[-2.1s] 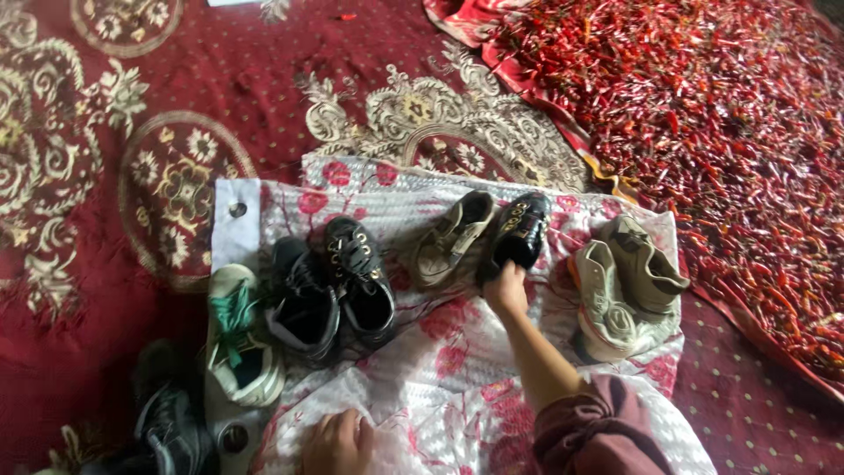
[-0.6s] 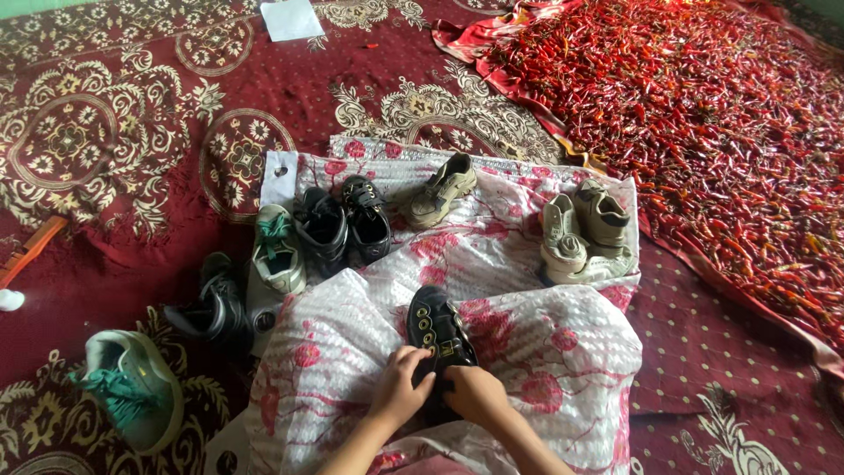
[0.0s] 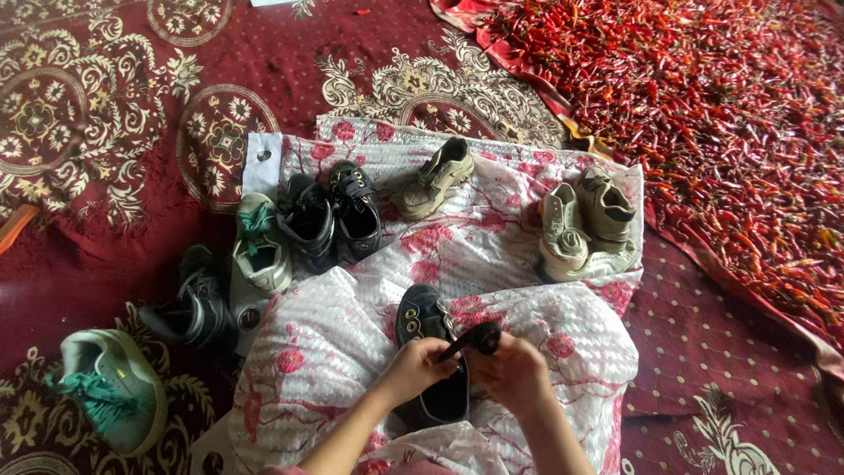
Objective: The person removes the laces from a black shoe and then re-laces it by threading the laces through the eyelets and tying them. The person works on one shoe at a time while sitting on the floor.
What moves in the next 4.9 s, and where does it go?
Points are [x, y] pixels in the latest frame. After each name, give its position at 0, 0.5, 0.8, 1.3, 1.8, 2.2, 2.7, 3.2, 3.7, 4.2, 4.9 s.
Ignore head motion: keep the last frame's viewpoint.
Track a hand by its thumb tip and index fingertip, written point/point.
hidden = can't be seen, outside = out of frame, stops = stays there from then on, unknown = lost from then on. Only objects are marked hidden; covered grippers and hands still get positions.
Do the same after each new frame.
flat black shoelace: [477, 339] [512, 325] [508, 343] [475, 283] [457, 290] [463, 298] [454, 284] [456, 278] [453, 277] [459, 280] [461, 282]
left hand: [457, 361]/[456, 357] [416, 329]/[417, 319] [493, 366]/[496, 340] [438, 335]/[447, 329] [449, 355]/[453, 341] [438, 349]/[439, 349] [429, 309]/[430, 306] [435, 313]/[428, 306] [427, 312]/[424, 308] [418, 309]/[414, 311] [413, 330]/[410, 318]
right hand: [505, 338]/[493, 338] [537, 316]/[526, 327] [529, 328]/[523, 342] [491, 327]/[487, 308] [468, 354]/[460, 331] [477, 359]/[468, 346] [467, 309]/[464, 304] [445, 302]/[444, 296] [439, 306]/[438, 298] [426, 314]/[424, 305] [423, 314]/[423, 315]

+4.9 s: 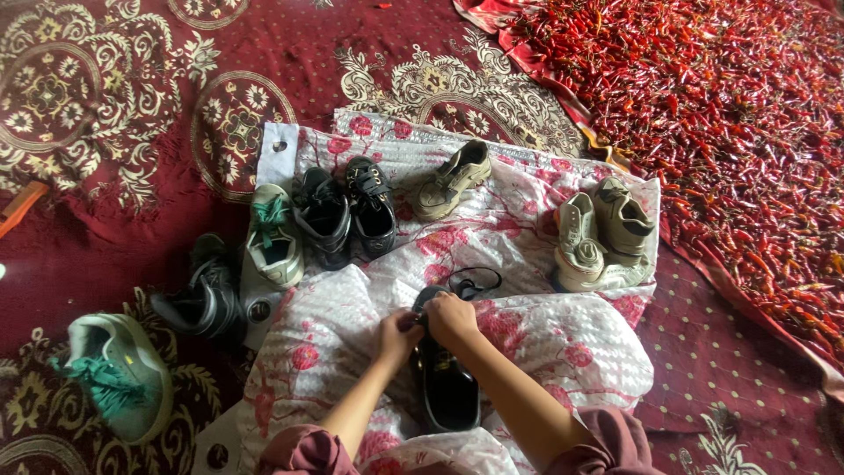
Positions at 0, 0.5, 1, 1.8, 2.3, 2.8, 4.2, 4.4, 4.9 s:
flat black shoelace: [471, 284] [467, 281] [465, 280] [460, 280] [463, 288] [464, 293] [470, 300] stops
left hand: [420, 329]/[417, 317] [425, 318]/[425, 312] [405, 311]/[403, 310] [404, 322]/[397, 320] [402, 314]/[396, 315] [399, 305]/[402, 308] [411, 327]/[396, 324] [400, 315]/[396, 325] [404, 305]/[391, 310]
right hand: [431, 313]/[431, 315] [435, 324]/[436, 315] [453, 315]/[453, 299] [463, 327]/[461, 320] [454, 310]/[453, 315] [471, 324]/[469, 325] [481, 314]/[477, 311] stops

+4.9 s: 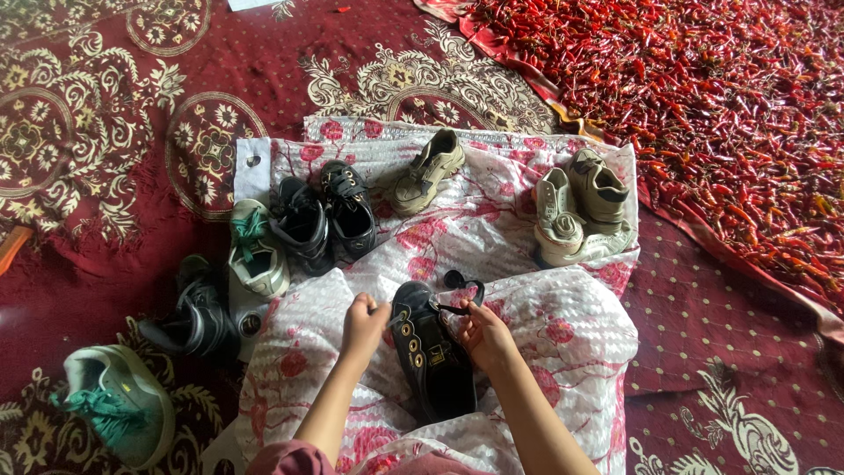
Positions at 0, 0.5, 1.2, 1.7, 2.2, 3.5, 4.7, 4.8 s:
flat black shoelace: [462, 293] [457, 297] [458, 303] [459, 300] [461, 290] [467, 270] [465, 229] [479, 224]
left hand: [390, 305]/[377, 312] [396, 318]/[384, 330] [402, 303]/[387, 309] [393, 317]/[384, 324] [424, 298]/[406, 303] [435, 204]/[417, 211] [482, 51]/[475, 69] [448, 53]/[448, 76]
right hand: [474, 304]/[470, 303] [471, 304]/[470, 306] [480, 297]/[477, 300] [485, 292]/[480, 289] [478, 293]/[474, 295] [480, 157]/[467, 166] [494, 59]/[484, 33] [531, 48]/[511, 29]

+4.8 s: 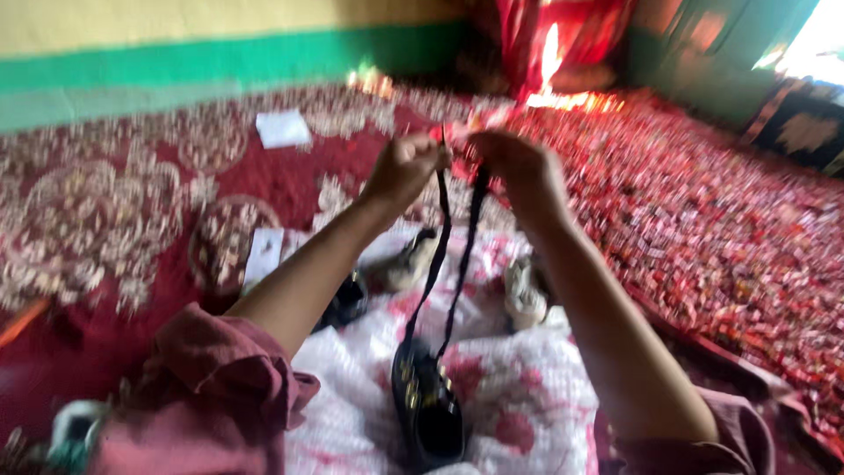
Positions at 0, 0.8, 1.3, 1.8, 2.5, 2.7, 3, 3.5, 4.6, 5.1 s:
black shoe with gold eyelets: [427, 402] [440, 364] [435, 367] [440, 370] [441, 367] [441, 367] [438, 361] [448, 366] stops
flat black shoelace: [464, 261] [497, 309] [495, 302] [494, 301] [489, 302] [492, 305] [490, 295] [490, 294] [488, 288] [491, 295]
left hand: [440, 153]/[441, 167] [426, 340]/[414, 347] [416, 321]/[403, 339] [417, 321]/[409, 336] [403, 331]/[405, 327] [417, 327]/[406, 332] [422, 330]/[414, 332] [430, 332]/[426, 317] [428, 337]/[416, 337] [423, 336]/[419, 336]
right hand: [488, 150]/[477, 140] [457, 331]/[461, 335] [459, 323]/[458, 341] [457, 319]/[458, 328] [459, 319]/[461, 325] [482, 327]/[468, 330] [457, 312]/[455, 305] [441, 323]/[435, 316] [441, 331]/[438, 324] [431, 335]/[429, 331]

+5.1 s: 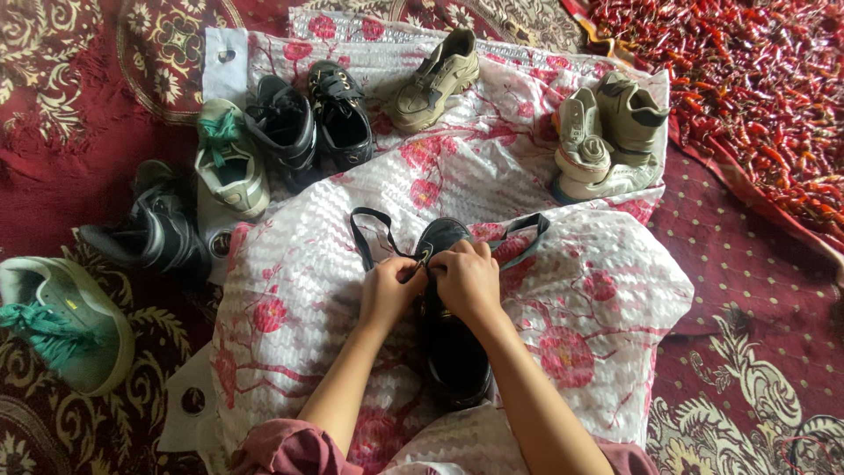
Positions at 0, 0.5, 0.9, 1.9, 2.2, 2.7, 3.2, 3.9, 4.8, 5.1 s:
flat black shoelace: [525, 223] [523, 229] [373, 231] [377, 238] [377, 241] [377, 260] [372, 256] [369, 258] [371, 231] [374, 231]
left hand: [424, 271]/[418, 268] [416, 274]/[419, 260] [399, 271]/[404, 271] [406, 290]/[416, 274] [405, 287]/[412, 287] [405, 287]/[412, 284] [359, 252]/[358, 261] [352, 263]/[351, 251] [411, 254]/[413, 236] [447, 263]/[445, 244]
right hand: [436, 270]/[432, 264] [435, 277]/[433, 268] [424, 280]/[421, 267] [422, 286]/[420, 279] [427, 294]/[420, 267] [415, 297]/[409, 273] [409, 304]/[403, 289] [425, 283]/[423, 256] [461, 271]/[457, 254] [448, 275]/[447, 259]

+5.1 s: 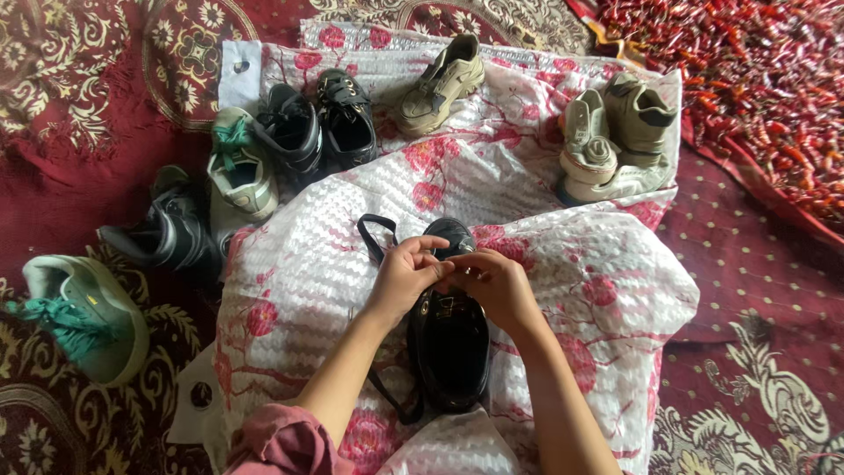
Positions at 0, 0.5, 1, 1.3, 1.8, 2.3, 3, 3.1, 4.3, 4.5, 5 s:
flat black shoelace: [376, 235] [361, 244] [360, 239] [360, 237] [360, 240] [362, 239] [481, 271] [486, 279] [498, 266] [495, 281] [476, 269]
left hand: [448, 265]/[447, 247] [436, 252]/[430, 253] [440, 267]/[440, 262] [445, 268]/[444, 265] [451, 268]/[447, 266] [455, 269]/[450, 267] [429, 279]/[412, 243] [426, 280]/[409, 245] [424, 280]/[402, 271] [424, 280]/[401, 272] [414, 278]/[405, 284]
right hand: [449, 277]/[447, 261] [457, 273]/[470, 252] [467, 275]/[464, 265] [463, 274]/[465, 266] [466, 271]/[465, 267] [470, 267]/[463, 265] [521, 246]/[516, 241] [519, 246]/[512, 242] [532, 252]/[528, 267] [542, 259]/[544, 273] [482, 274]/[478, 257]

